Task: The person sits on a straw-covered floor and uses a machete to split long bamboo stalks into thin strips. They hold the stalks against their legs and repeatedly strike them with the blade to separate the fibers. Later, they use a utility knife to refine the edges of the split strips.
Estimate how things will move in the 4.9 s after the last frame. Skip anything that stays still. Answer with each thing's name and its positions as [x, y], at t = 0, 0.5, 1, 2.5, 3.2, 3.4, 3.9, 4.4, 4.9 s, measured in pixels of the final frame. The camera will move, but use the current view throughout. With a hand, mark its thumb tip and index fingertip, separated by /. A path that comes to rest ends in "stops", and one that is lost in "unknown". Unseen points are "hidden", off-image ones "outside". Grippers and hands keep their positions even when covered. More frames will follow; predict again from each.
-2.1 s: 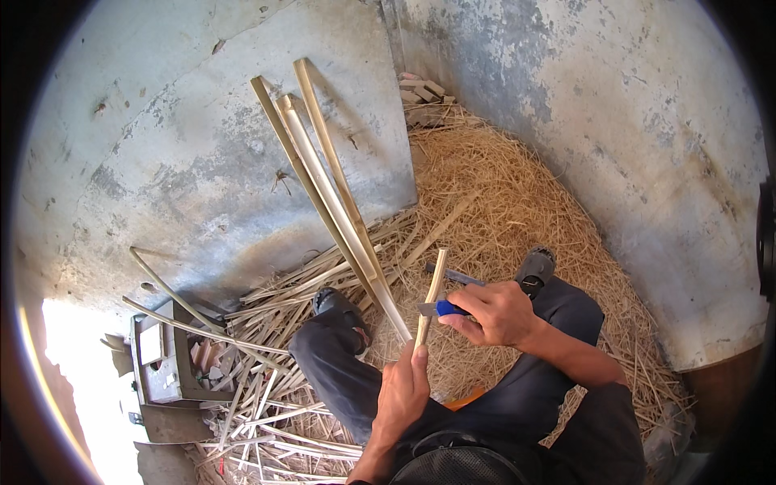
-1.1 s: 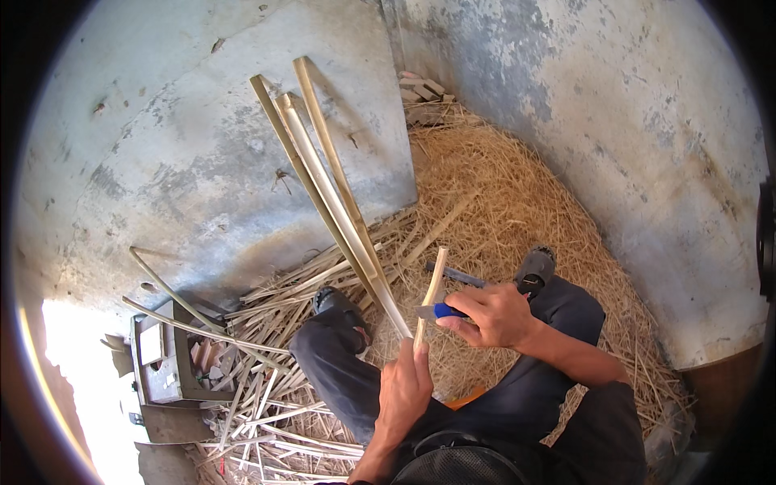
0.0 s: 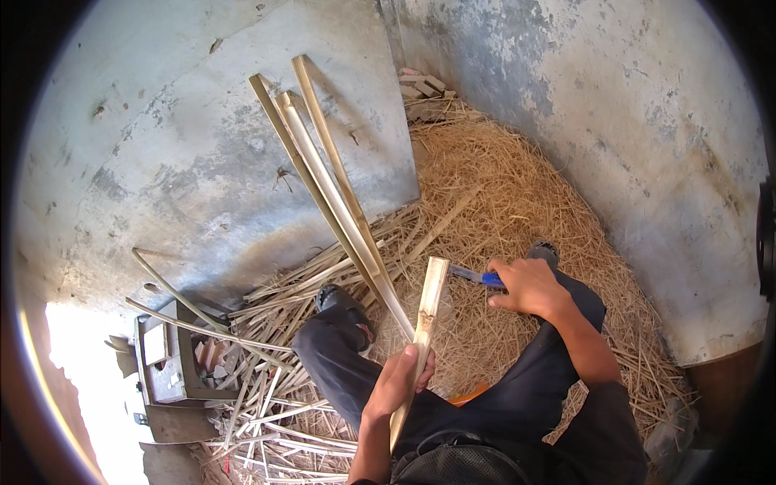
short split bamboo strip: [422, 337] [419, 331] [420, 323] [417, 328] [425, 358] [411, 339] [420, 327] [415, 334] [419, 325]
blue utility knife: [492, 279] [451, 309] [448, 302] [447, 309] [518, 217] [463, 293] [455, 288] [464, 297] [447, 310]
left hand: [411, 344]/[430, 366] [415, 346]/[425, 359] [415, 341]/[421, 357] [413, 348]/[418, 362] [418, 373]/[422, 388] [407, 359]/[413, 373] [417, 349]/[421, 363] [410, 352]/[419, 380] [427, 345]/[424, 357]
right hand: [488, 292]/[499, 274] [448, 325]/[455, 299] [447, 315]/[455, 294] [444, 323]/[453, 301] [501, 230]/[509, 225] [456, 301]/[468, 281] [454, 302]/[463, 285] [455, 310]/[466, 288] [446, 325]/[455, 303]

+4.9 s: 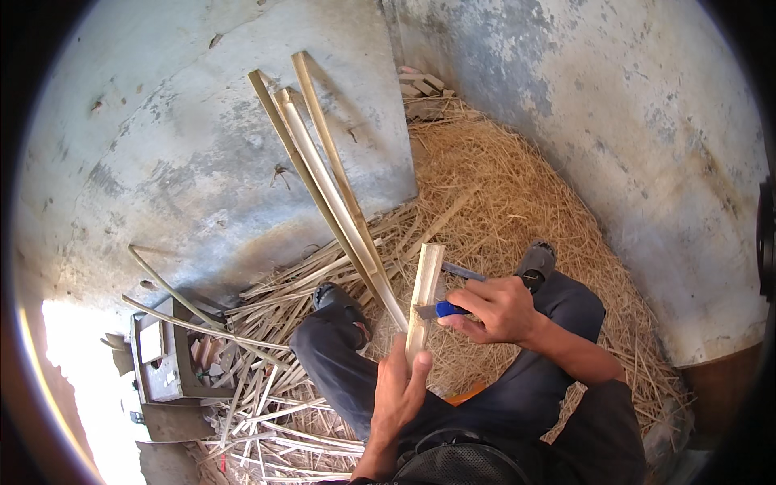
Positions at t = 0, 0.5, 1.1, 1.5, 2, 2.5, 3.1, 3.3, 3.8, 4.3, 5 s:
short split bamboo strip: [418, 324] [419, 322] [416, 328] [417, 350] [417, 323] [417, 327] [409, 329] [412, 324] [415, 332] stops
blue utility knife: [446, 309] [446, 306] [452, 289] [520, 211] [445, 312] [463, 274] [447, 314] [442, 316] [461, 274] [444, 316] [468, 268]
left hand: [426, 344]/[423, 356] [432, 340]/[420, 340] [427, 348]/[412, 349] [425, 366]/[411, 367] [429, 344]/[414, 343] [427, 347]/[415, 349] [426, 349]/[411, 351] [429, 346]/[412, 349] [431, 354]/[415, 353] [429, 351]/[412, 352] [425, 359]/[410, 358]
right hand: [445, 324]/[455, 303] [445, 319]/[454, 299] [447, 309]/[462, 289] [503, 224]/[513, 219] [446, 324]/[454, 303] [459, 288]/[472, 271] [446, 326]/[455, 303] [442, 329]/[450, 305] [461, 288]/[472, 268] [443, 331]/[452, 309] [465, 278]/[480, 262]

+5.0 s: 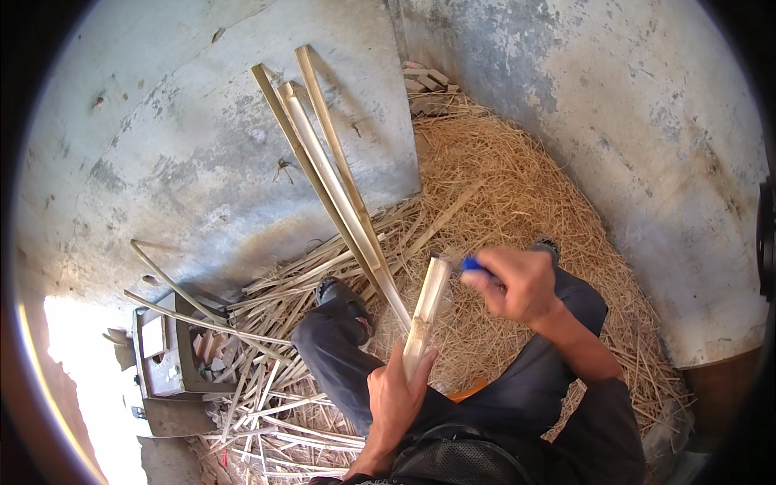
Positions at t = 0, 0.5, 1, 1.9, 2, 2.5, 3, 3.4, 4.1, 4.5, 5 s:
short split bamboo strip: [418, 332] [414, 329] [417, 327] [419, 343] [419, 347] [411, 330] [420, 327] [428, 362] [415, 334] [431, 338] [422, 322]
blue utility knife: [472, 264] [456, 306] [443, 313] [469, 281] [502, 238] [460, 297] [444, 304] [525, 209] [495, 255] [483, 258] [467, 298]
left hand: [427, 355]/[412, 355] [420, 350]/[421, 352] [427, 345]/[420, 339] [424, 364]/[418, 356] [424, 369]/[417, 361] [401, 349]/[414, 373] [418, 342]/[422, 364] [425, 373]/[424, 390] [431, 350]/[422, 346] [448, 346]/[428, 331] [427, 331]/[426, 327]
right hand: [468, 275]/[483, 258] [452, 317]/[458, 295] [444, 327]/[452, 307] [466, 285]/[478, 265] [488, 255]/[498, 238] [453, 311]/[462, 286] [443, 320]/[456, 298] [503, 224]/[512, 218] [467, 273]/[461, 252] [455, 285]/[445, 264] [459, 311]/[464, 285]

